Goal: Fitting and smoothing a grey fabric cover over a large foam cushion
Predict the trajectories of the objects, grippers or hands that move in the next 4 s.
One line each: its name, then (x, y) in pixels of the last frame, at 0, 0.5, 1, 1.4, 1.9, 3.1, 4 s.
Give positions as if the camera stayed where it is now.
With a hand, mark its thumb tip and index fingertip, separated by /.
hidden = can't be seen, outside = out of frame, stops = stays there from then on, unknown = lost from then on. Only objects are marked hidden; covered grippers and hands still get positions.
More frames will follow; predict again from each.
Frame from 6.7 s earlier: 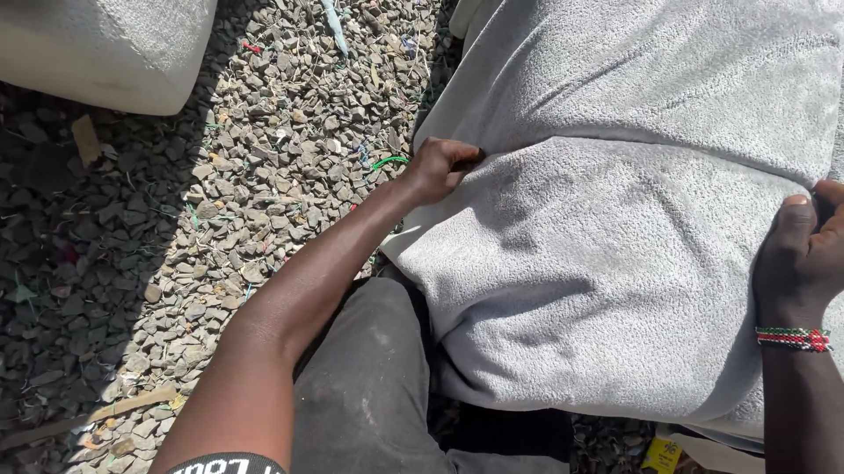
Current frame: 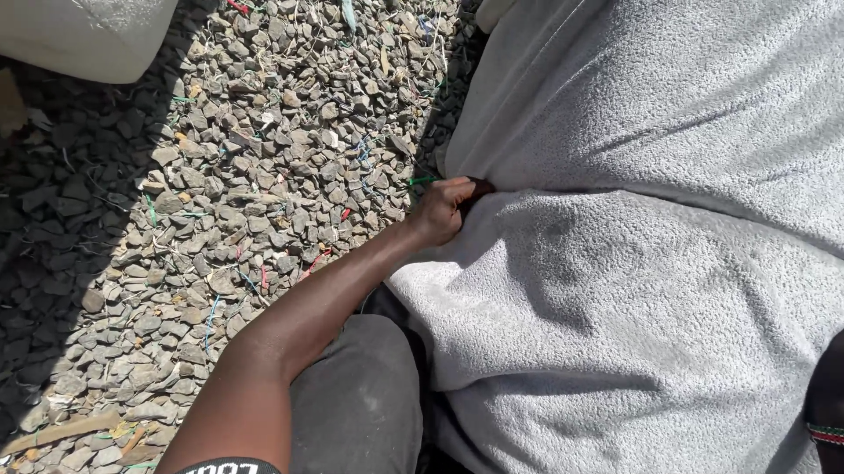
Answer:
grey plush fabric cover: (673, 237) (678, 257) (696, 252) (702, 250) (738, 257) (787, 280) (792, 286)
left hand: (454, 201)/(470, 203) (449, 227)/(467, 215) (463, 207)/(473, 219) (535, 193)/(527, 170) (526, 183)/(514, 198) (625, 183)/(598, 202) (654, 302)/(650, 215)

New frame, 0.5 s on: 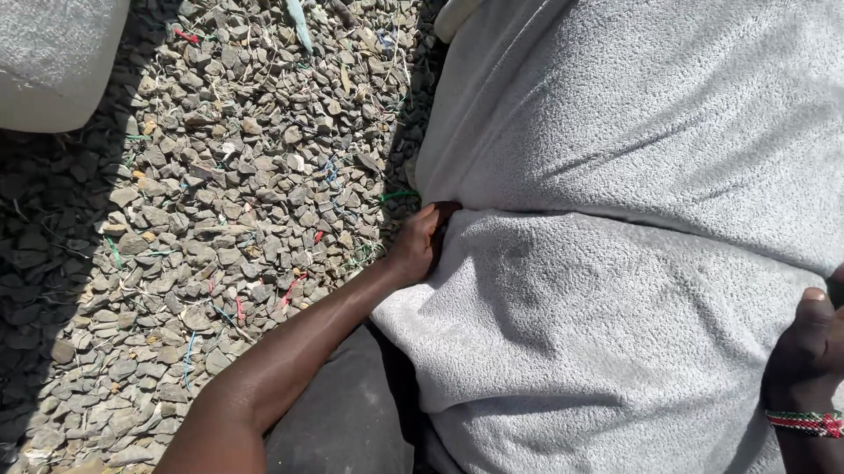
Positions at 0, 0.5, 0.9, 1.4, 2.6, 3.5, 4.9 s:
grey plush fabric cover: (646, 250) (661, 247) (664, 248) (697, 252) (742, 274) (745, 281) (701, 261)
left hand: (426, 233)/(443, 220) (437, 214)/(447, 225) (502, 201)/(493, 178) (493, 191)/(483, 206) (585, 191)/(561, 210) (615, 308)/(608, 223) (516, 212)/(498, 221)

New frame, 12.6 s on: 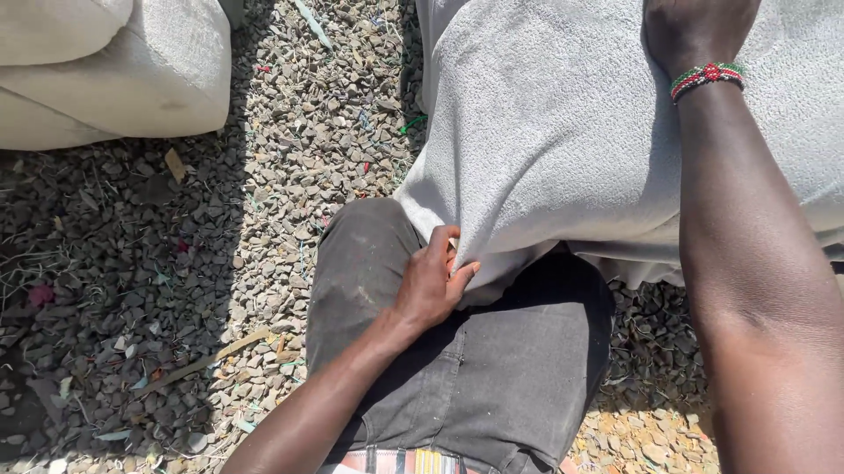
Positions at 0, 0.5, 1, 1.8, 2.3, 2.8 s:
grey plush fabric cover: (593, 66) (661, 9) (662, 3) (638, 13) (628, 28) (630, 46)
left hand: (471, 267)/(456, 254) (467, 273)/(447, 274) (597, 60)/outside (590, 33)/outside (589, 45)/outside (592, 37)/(516, 7)

